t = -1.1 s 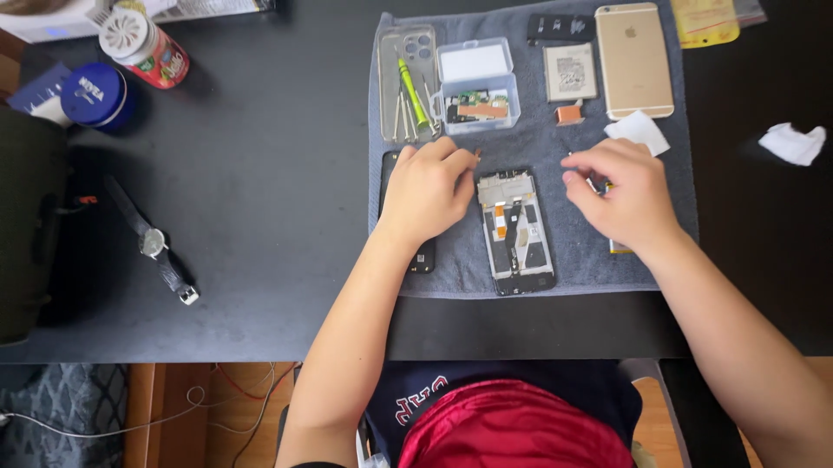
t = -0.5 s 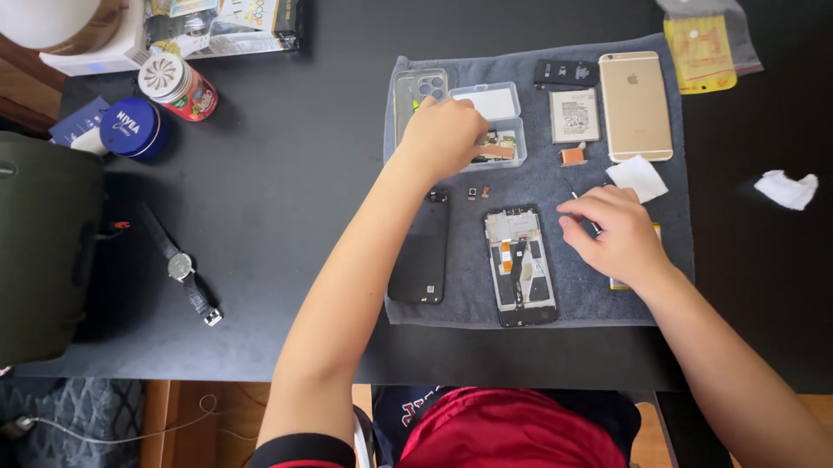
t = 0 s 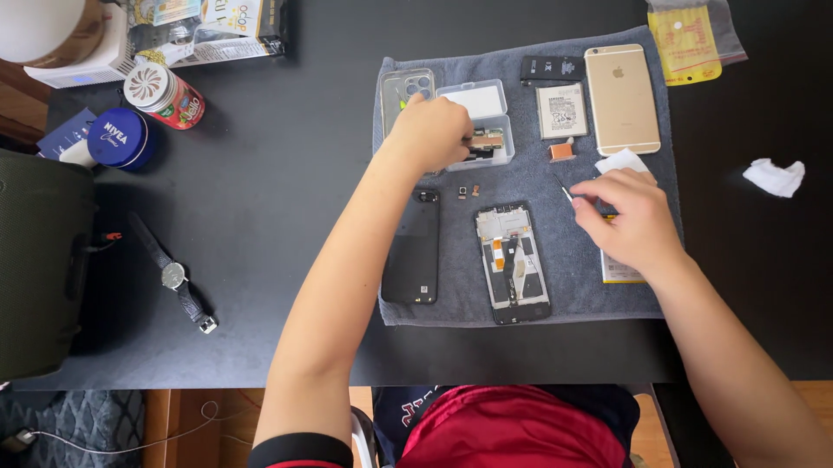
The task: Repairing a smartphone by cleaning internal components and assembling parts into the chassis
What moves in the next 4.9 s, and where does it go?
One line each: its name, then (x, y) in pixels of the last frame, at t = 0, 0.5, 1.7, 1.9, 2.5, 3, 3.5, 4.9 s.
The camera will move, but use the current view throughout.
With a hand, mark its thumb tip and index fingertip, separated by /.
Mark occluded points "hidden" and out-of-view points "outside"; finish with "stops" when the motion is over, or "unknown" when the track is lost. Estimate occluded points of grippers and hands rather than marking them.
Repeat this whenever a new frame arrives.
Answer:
phone circuit board with copper strip: (484, 139) (479, 153) (506, 229) (488, 224) (496, 229) (532, 250) (532, 256) (534, 270)
white cleaning wipe: (622, 162) (622, 162) (622, 162) (624, 172) (624, 168) (546, 229) (545, 228) (545, 236)
left hand: (459, 151)/(460, 144) (478, 154)/(474, 156) (522, 260)/(491, 181) (501, 248)/(481, 183) (500, 249)/(496, 188) (533, 277)/(532, 204) (537, 279)/(537, 209) (534, 300)/(539, 229)
right hand: (575, 197)/(572, 194) (580, 201)/(577, 191) (577, 204)/(572, 198) (603, 189)/(623, 167) (621, 189)/(622, 181) (555, 247)/(547, 244) stops

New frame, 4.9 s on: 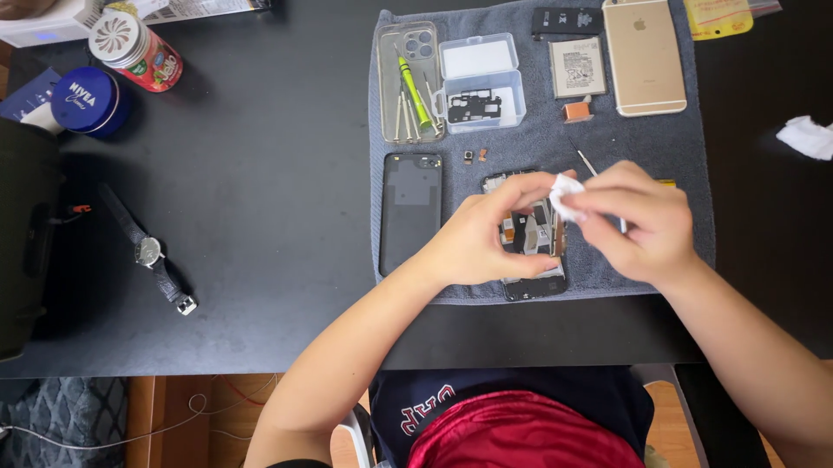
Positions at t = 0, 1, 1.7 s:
phone circuit board with copper strip: (558, 229) (556, 222) (553, 202)
white cleaning wipe: (566, 196) (570, 190) (559, 220)
right hand: (578, 205)/(567, 203) (579, 202)/(573, 199) (573, 230)/(562, 228)

